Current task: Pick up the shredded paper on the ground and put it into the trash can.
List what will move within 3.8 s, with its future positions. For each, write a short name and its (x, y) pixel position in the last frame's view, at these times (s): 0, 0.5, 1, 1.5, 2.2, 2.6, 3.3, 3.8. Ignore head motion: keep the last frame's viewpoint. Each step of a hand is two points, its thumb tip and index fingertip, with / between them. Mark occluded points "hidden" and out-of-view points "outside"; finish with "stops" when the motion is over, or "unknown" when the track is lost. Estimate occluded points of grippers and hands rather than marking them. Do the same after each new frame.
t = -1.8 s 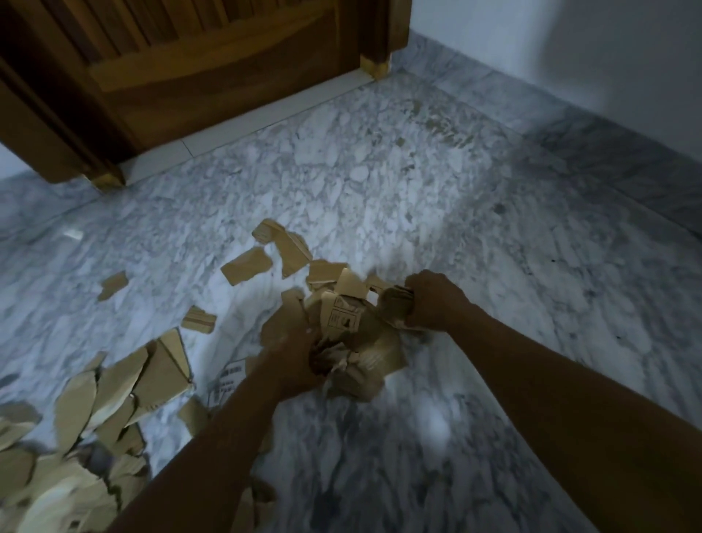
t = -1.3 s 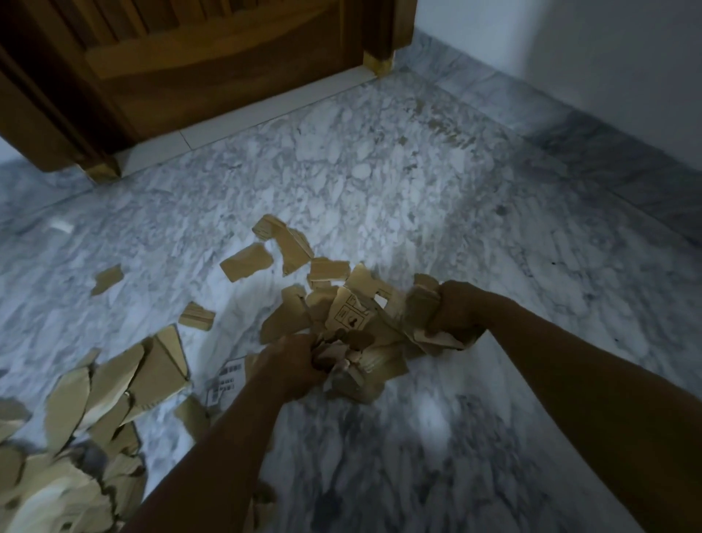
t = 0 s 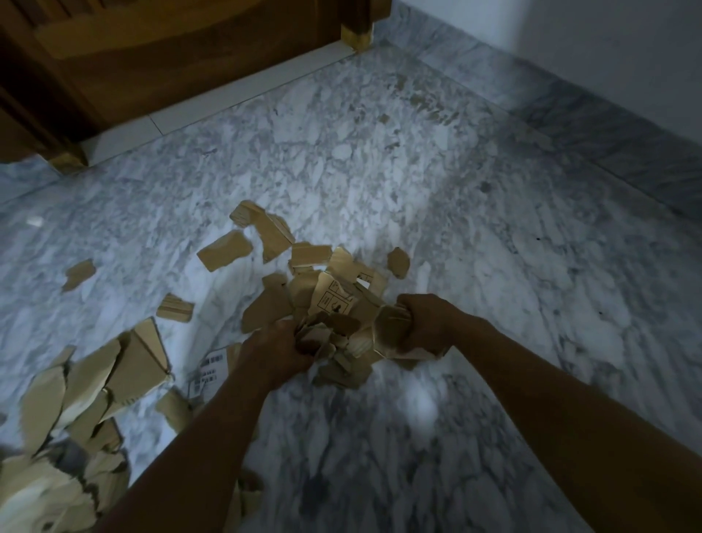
bunch of torn cardboard pieces: (395, 332) (389, 270) (385, 270) (422, 305) (422, 314) (348, 304) (436, 305) (443, 329)
bunch of torn cardboard pieces: (318, 339) (317, 337) (317, 338) (307, 312) (309, 297) (286, 352) (312, 300) (356, 272)
left hand: (317, 354)/(305, 338) (316, 353)/(306, 340) (316, 352)/(309, 336) (300, 335)/(296, 309) (325, 322)/(297, 289) (293, 375)/(286, 352) (318, 310)/(308, 302) (369, 278)/(335, 262)
right hand: (396, 356)/(399, 324) (379, 275)/(399, 268) (378, 274)/(390, 275) (421, 316)/(431, 299) (414, 323)/(435, 325) (340, 328)/(361, 303) (437, 318)/(450, 303) (460, 342)/(460, 327)

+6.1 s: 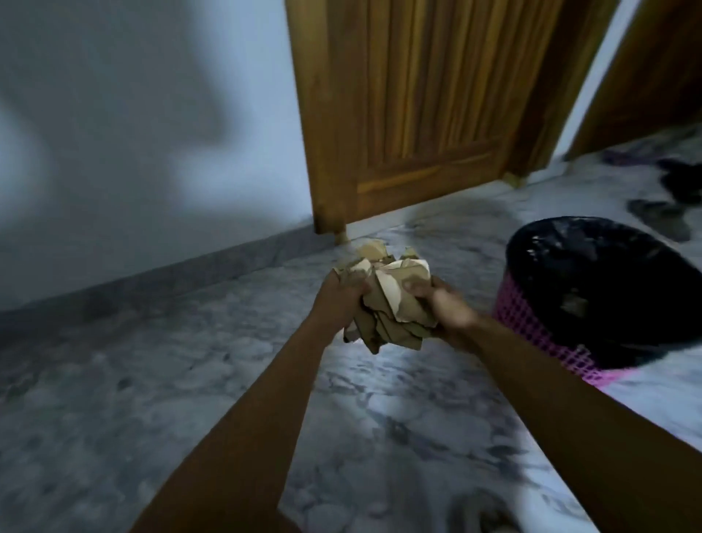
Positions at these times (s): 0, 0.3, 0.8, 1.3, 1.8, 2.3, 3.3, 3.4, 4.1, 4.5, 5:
bunch of torn cardboard pieces: (404, 299) (535, 257) (573, 306) (573, 306) hidden hidden hidden hidden hidden hidden hidden
bunch of torn cardboard pieces: (367, 297) (498, 244) (550, 306) (550, 306) hidden hidden hidden hidden hidden hidden hidden
left hand: (370, 281)/(372, 274) (524, 232)/(509, 226) (564, 232)/(560, 237) (357, 317)/(345, 320) unknown
right hand: (402, 286)/(395, 283) (563, 236)/(569, 241) (611, 246)/(610, 235) (398, 318)/(387, 311) outside outside outside outside outside outside outside

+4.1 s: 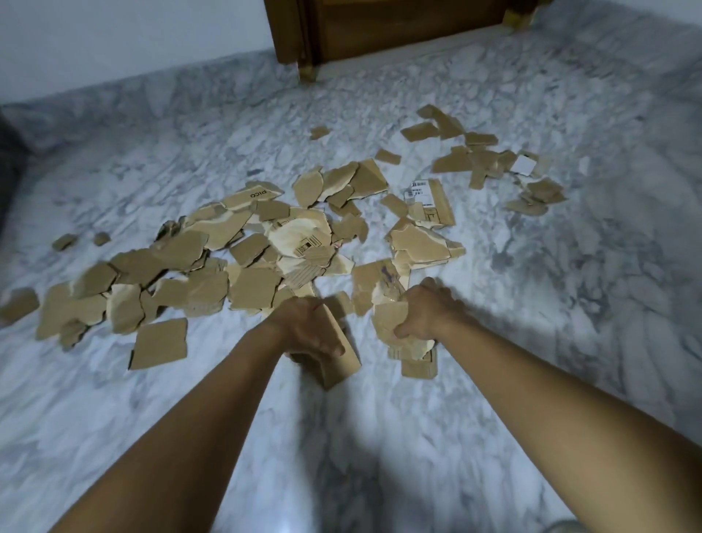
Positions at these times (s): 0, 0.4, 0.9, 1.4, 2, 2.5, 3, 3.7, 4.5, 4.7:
stack of brown cardboard scraps: (397, 324) (401, 323) (425, 339) (421, 355) (416, 319) (388, 290) (403, 290) (476, 296) (433, 285) (482, 277)
stack of brown cardboard scraps: (332, 349) (332, 373) (328, 344) (345, 371) (324, 334) (335, 331) (333, 323) (381, 279) (348, 303) (400, 249)
left hand: (346, 351)/(321, 315) (345, 367)/(316, 332) (328, 347)/(311, 336) (355, 359)/(333, 334) (322, 334)/(317, 323) (340, 339)/(324, 321) (335, 333)/(322, 319) (382, 284)/(368, 261) (350, 319)/(347, 286) (401, 265)/(401, 238)
right hand: (393, 337)/(405, 302) (386, 328)/(410, 292) (406, 346)/(429, 326) (401, 349)/(420, 311) (427, 325)/(425, 306) (380, 300)/(393, 277) (408, 297)/(404, 265) (461, 299)/(478, 285) (423, 290)/(430, 246) (479, 282)/(484, 252)

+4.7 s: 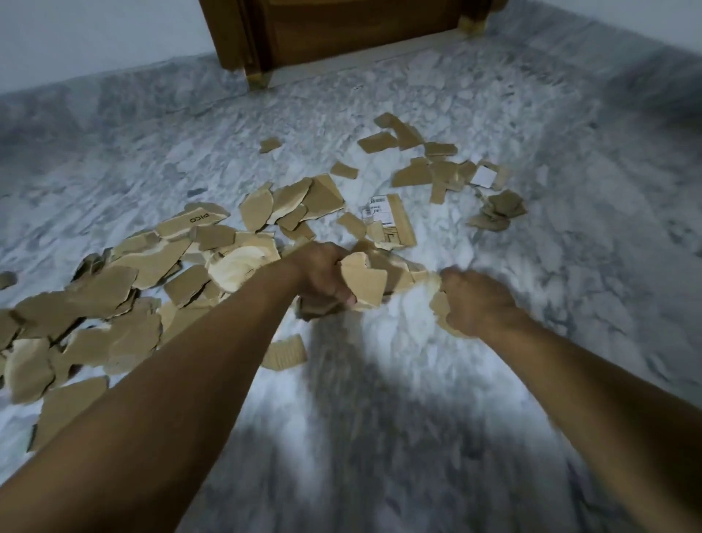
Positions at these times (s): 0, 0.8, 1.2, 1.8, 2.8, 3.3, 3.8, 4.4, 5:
stack of brown cardboard scraps: (443, 308) (439, 242) (360, 304) (424, 272) (424, 232) (454, 241) (462, 225) (492, 233) (579, 247)
stack of brown cardboard scraps: (353, 282) (344, 269) (322, 277) (377, 243) (361, 225) (406, 251) (412, 245) (453, 199) (519, 206)
left hand: (353, 302)/(354, 268) (341, 279)/(337, 245) (329, 288)/(322, 262) (399, 249)/(370, 226) (365, 236)/(355, 223) (404, 253)/(407, 235) (417, 255)/(412, 244) (458, 205)/(449, 200) (520, 211)/(521, 200)
right hand: (441, 313)/(445, 279) (423, 255)/(433, 238) (367, 315)/(361, 288) (438, 281)/(433, 259) (413, 239)/(428, 194) (447, 241)/(458, 237) (469, 235)/(477, 224) (505, 241)/(492, 222) (566, 242)/(569, 242)

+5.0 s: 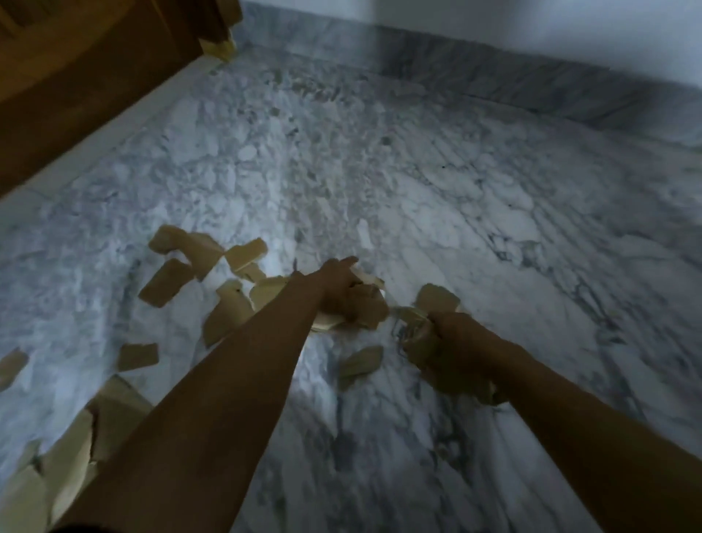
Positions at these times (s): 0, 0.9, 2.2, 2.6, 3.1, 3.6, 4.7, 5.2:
stack of brown cardboard scraps: (430, 343) (340, 368) (338, 325) (204, 314) (197, 333) (301, 266) (295, 296) (251, 327)
stack of brown cardboard scraps: (356, 304) (236, 352) (260, 349) (134, 365) (150, 369) (189, 330) (185, 319) (185, 321)
left hand: (359, 318)/(356, 287) (241, 367)/(241, 330) (266, 362)/(255, 312) (134, 377)/(128, 361) (149, 380)/(139, 347) (202, 336)/(196, 322) (196, 317)/(174, 310) (185, 329)/(172, 304)
right hand: (416, 352)/(419, 332) (350, 391)/(349, 356) (333, 334)/(351, 323) (211, 320)/(225, 309) (207, 336)/(199, 309) (294, 270)/(313, 267) (285, 301)/(301, 279) (246, 335)/(261, 319)

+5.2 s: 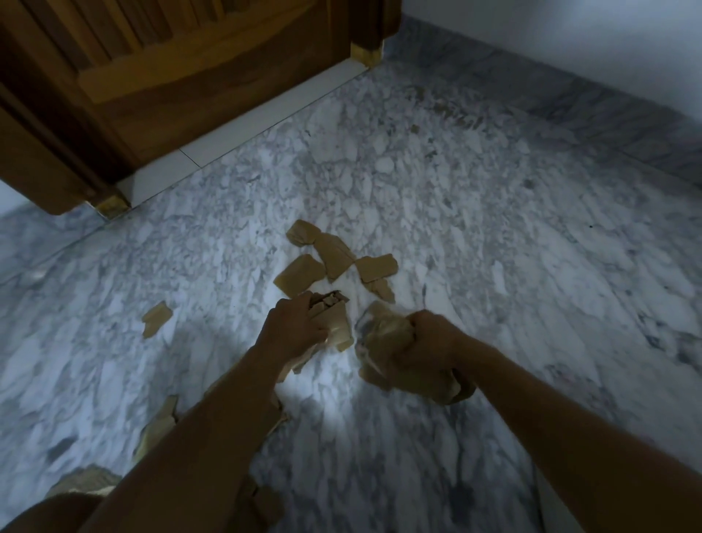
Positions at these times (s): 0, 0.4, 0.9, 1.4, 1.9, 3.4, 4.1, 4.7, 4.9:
stack of brown cardboard scraps: (393, 349) (364, 365) (396, 287) (363, 276) (373, 285) hidden hidden hidden hidden
stack of brown cardboard scraps: (329, 324) (281, 316) (327, 349) (333, 345) (334, 350) hidden hidden hidden hidden
left hand: (330, 334)/(318, 304) (290, 316)/(268, 291) (329, 358)/(322, 305) (334, 352)/(331, 326) (334, 357)/(326, 338) unknown
right hand: (391, 358)/(400, 343) (352, 361)/(370, 354) (392, 295)/(404, 276) (365, 281)/(375, 272) (371, 292)/(384, 279) unknown

